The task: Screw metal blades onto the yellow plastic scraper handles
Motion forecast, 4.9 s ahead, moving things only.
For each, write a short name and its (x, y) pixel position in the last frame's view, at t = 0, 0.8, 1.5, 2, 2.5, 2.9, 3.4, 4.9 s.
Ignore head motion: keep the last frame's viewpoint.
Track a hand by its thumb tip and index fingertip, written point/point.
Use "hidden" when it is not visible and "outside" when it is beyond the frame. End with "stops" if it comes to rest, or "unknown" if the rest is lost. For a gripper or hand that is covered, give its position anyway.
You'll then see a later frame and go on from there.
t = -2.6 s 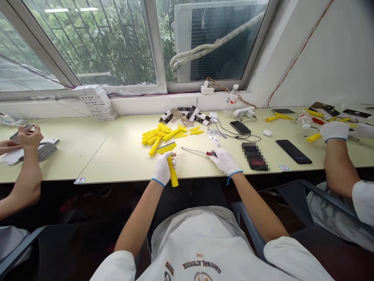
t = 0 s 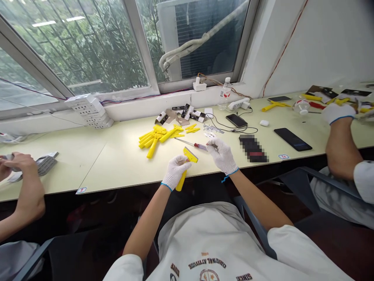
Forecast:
yellow plastic scraper handle: (185, 168) (185, 169) (185, 169) (184, 171) (183, 172) (182, 171) (182, 172) (181, 160)
metal scraper blade: (210, 145) (191, 153) (190, 153) (189, 153) (190, 153) (189, 154) (190, 155) (196, 151)
left hand: (191, 165)/(188, 162) (191, 164)/(184, 158) (190, 163)/(179, 149) (191, 165)/(183, 150) (192, 165)/(183, 151) (193, 166)/(185, 151) (193, 167)/(185, 151) (190, 165)/(191, 153)
right hand: (207, 146)/(207, 146) (200, 154)/(197, 155) (199, 154)/(197, 152) (194, 160)/(194, 161) (194, 163)/(193, 162) (193, 164)/(195, 162) (193, 163)/(195, 163) (193, 158)/(193, 159)

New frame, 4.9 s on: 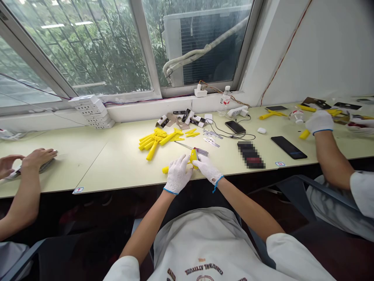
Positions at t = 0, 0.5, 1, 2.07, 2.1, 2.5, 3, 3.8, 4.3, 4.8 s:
yellow plastic scraper handle: (181, 163) (181, 167) (179, 169) (180, 145) (181, 145) (182, 149) (182, 163) (185, 185) (191, 192) (190, 187)
metal scraper blade: (196, 155) (196, 159) (195, 160) hidden hidden hidden hidden hidden (195, 171) (196, 178)
left hand: (190, 168)/(191, 157) (190, 168)/(195, 166) (188, 168)/(193, 165) (190, 140)/(187, 140) (190, 140)/(188, 140) (191, 146)/(190, 142) (190, 158)/(193, 153) (191, 177)/(195, 172) (196, 182)/(196, 177) (197, 182)/(199, 178)

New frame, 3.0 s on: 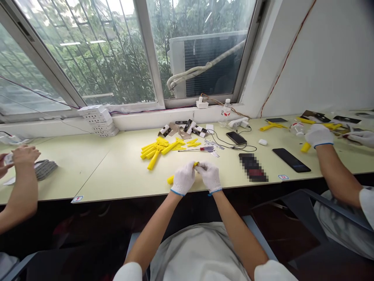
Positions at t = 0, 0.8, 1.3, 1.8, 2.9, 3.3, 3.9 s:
yellow plastic scraper handle: (183, 173) (186, 197) (192, 205) (191, 199) (190, 201) (192, 200) (193, 194)
metal scraper blade: hidden hidden (197, 182) (197, 190) (194, 195) (195, 194) (197, 187)
left hand: (192, 168)/(195, 164) (192, 189)/(196, 183) (197, 194)/(197, 189) (199, 194)/(201, 190) (194, 196)/(198, 192) (195, 197)/(199, 193) (199, 191)/(201, 188)
right hand: (196, 166)/(197, 168) (196, 185)/(197, 187) (197, 190)/(197, 189) (198, 192)/(199, 192) (199, 194)/(198, 194) (201, 192)/(201, 192) (200, 186)/(204, 184)

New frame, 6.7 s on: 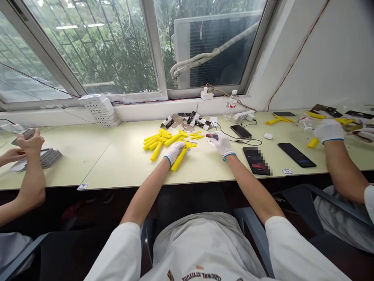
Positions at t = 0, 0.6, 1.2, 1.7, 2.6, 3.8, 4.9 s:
red-handled screwdriver: (205, 136) (210, 137) (210, 137) (209, 138) (207, 145) hidden (210, 149)
right hand: (209, 136)/(212, 132) (217, 132)/(217, 130) (217, 132)/(218, 131) (216, 132)/(216, 132) (217, 143)/(217, 142) unknown

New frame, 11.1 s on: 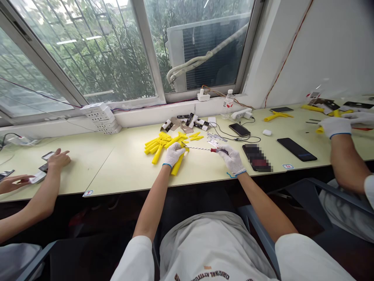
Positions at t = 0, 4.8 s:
red-handled screwdriver: (209, 150) (194, 161)

